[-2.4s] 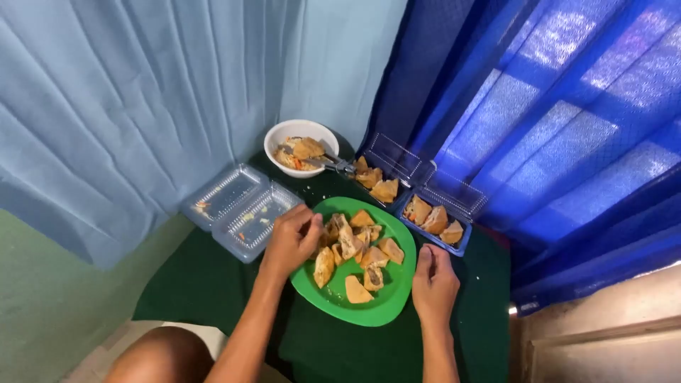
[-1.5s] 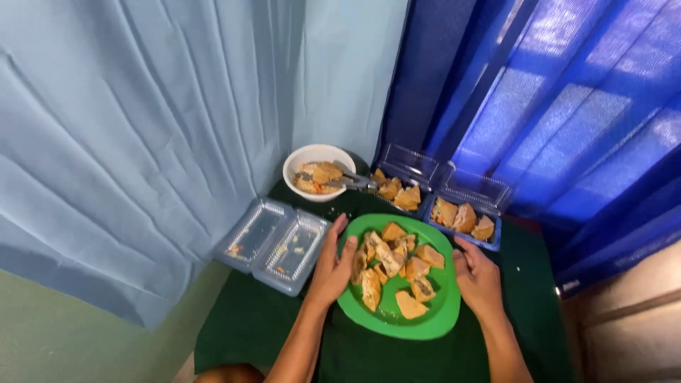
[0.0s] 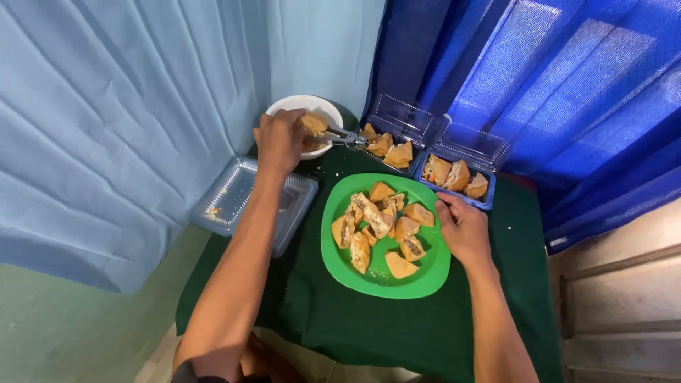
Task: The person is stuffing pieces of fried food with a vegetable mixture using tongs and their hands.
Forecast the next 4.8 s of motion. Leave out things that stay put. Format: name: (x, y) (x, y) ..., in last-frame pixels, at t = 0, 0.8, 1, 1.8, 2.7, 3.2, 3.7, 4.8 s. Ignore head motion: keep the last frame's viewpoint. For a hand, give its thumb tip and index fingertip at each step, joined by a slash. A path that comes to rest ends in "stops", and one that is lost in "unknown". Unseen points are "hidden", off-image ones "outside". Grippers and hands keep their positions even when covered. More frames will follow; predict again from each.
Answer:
green plastic plate of fried tofu: (385, 235) (386, 240) (386, 240) (386, 240) (394, 232) (414, 238) (404, 241) (356, 251)
stuffed fried tofu piece: (312, 124) (327, 166) (338, 180) (367, 206) stops
stack of open clear plastic clamshell boxes: (253, 205) (253, 205) (253, 205) (257, 209) (250, 223) (245, 230) (236, 229) (253, 233)
left hand: (302, 127)/(305, 114) (328, 171)/(326, 171) (333, 183)/(337, 183) (308, 229)/(308, 197) (303, 228)/(297, 202) (304, 234)/(303, 206) (313, 212)/(313, 210) (219, 255)/(182, 238)
right hand: (440, 208)/(434, 198) (388, 185)/(382, 175) (379, 184)/(373, 167) (425, 202)/(426, 192) (441, 211)/(445, 196) (465, 214)/(468, 199) (458, 213)/(465, 198) (323, 230)/(329, 229)

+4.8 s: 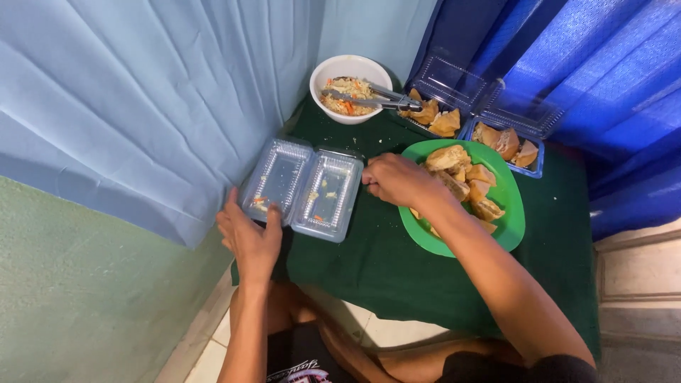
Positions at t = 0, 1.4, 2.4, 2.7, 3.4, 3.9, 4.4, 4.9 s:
stack of open clear plastic clamshell boxes: (302, 189) (306, 189) (312, 192) (312, 192) (308, 196) (300, 209) (296, 214) (296, 216)
left hand: (273, 209)/(237, 191) (267, 210)/(264, 211) (265, 202)/(263, 195) (293, 191)/(287, 178) (344, 148)/(339, 135) (336, 183)/(341, 173) (297, 182)/(291, 160) (293, 186)/(286, 160)
right hand: (370, 189)/(375, 188) (388, 201)/(389, 193) (416, 187)/(416, 186) (416, 218)/(423, 212) (379, 110)/(373, 109) (366, 155)/(358, 154) (381, 147)/(379, 152) (370, 142)/(364, 142)

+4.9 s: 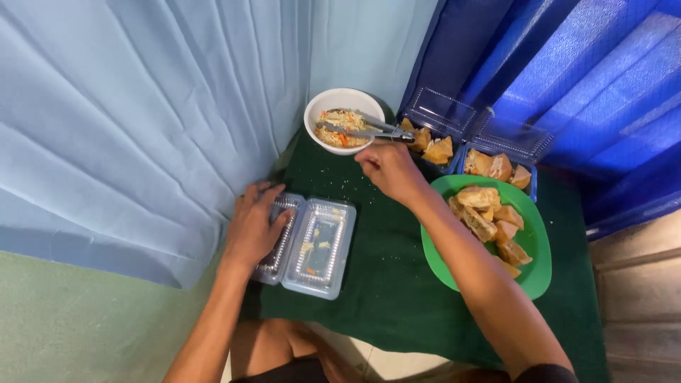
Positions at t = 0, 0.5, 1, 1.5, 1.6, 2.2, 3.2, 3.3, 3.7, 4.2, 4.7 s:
green plastic plate of fried tofu: (486, 236) (486, 236) (478, 230) (445, 224) (436, 220) stops
stack of open clear plastic clamshell boxes: (295, 244) (298, 235) (298, 235) (298, 235) (298, 235) (298, 235) (297, 235) (296, 229) (310, 204) (318, 193) (317, 193)
left hand: (290, 213)/(282, 187) (343, 193)/(342, 177) (424, 220)/(421, 193) (382, 201)/(381, 184) (390, 176)/(395, 161) (415, 148)/(412, 140) (288, 207)/(284, 185) (280, 226)/(260, 203) (297, 216)/(272, 193) (285, 197)/(274, 183) (328, 210)/(324, 200)
right hand: (365, 166)/(359, 166) (441, 153)/(436, 144) (479, 185)/(470, 178) (469, 179)/(459, 170) (480, 180)/(471, 173) (486, 183)/(476, 176) (371, 210)/(359, 200) (347, 214)/(343, 191) (350, 182)/(346, 173) (353, 173)/(352, 158) (359, 198)/(351, 183)

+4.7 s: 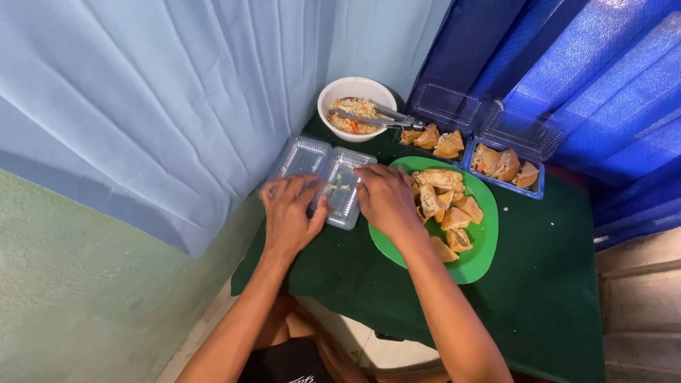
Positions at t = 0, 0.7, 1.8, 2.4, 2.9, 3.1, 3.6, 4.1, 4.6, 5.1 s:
left hand: (326, 195)/(323, 186) (308, 198)/(313, 179) (264, 192)/(262, 168) (275, 185)/(273, 172) (272, 186)/(273, 174) (273, 184)/(273, 173) (275, 184)/(270, 176) stops
right hand: (359, 189)/(353, 174) (332, 199)/(325, 190) (288, 190)/(272, 198) (299, 192)/(303, 202) (299, 207)/(296, 206) (297, 206)/(293, 204) (357, 118)/(355, 111) (349, 142)/(342, 144) (327, 204)/(327, 204) (362, 127)/(354, 126)

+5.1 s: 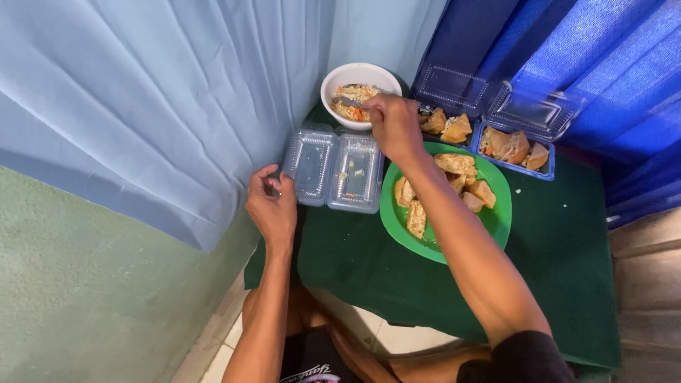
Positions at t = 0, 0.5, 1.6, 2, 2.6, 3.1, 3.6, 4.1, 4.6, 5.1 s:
single empty clear plastic clamshell box: (331, 167) (330, 169) (291, 223) (290, 220) (292, 218) (325, 191) (334, 179) stops
left hand: (284, 176)/(277, 171) (270, 186)/(274, 174) (230, 216)/(235, 203) (231, 218)/(234, 205) (234, 218)/(238, 206) (268, 199)/(273, 184) (287, 191)/(279, 167) (292, 189)/(285, 170) (288, 193)/(274, 170) (277, 186)/(275, 175)
right hand: (372, 113)/(364, 112) (388, 172)/(384, 177) (349, 203)/(349, 198) (347, 200)/(346, 197) (360, 194)/(362, 199) (380, 106)/(370, 103) (371, 146)/(359, 147) (348, 184)/(350, 172) (364, 188)/(365, 187) (367, 186)/(367, 185)

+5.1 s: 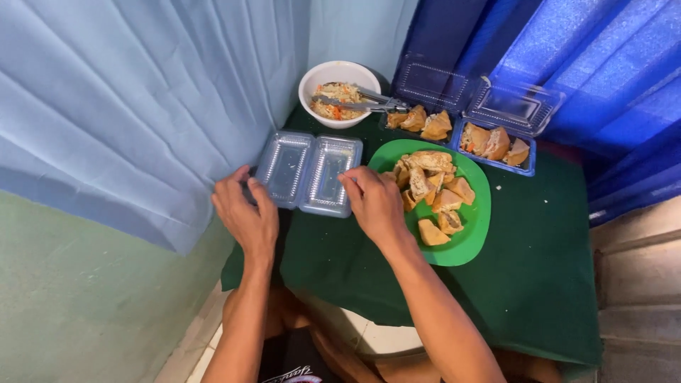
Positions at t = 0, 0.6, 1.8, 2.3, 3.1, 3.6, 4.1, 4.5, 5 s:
stuffed fried tofu piece: (431, 161) hidden (441, 146) (438, 147) (446, 154) (437, 141) (452, 140) (451, 134) (449, 135)
left hand: (253, 180)/(252, 170) (357, 174)/(380, 145) (427, 148)/(438, 126) (427, 152)/(441, 134) (441, 185)/(459, 125) (435, 157)/(438, 116) (438, 150)/(447, 124) (436, 146)/(441, 120) (430, 144)/(440, 120)
right hand: (342, 179)/(343, 178) (412, 148)/(423, 172) (453, 156)/(452, 144) (441, 156)/(446, 143) (454, 150)/(458, 141) (460, 146)/(463, 139) (466, 148)/(465, 137) (451, 148)/(468, 126) (459, 144)/(471, 122)

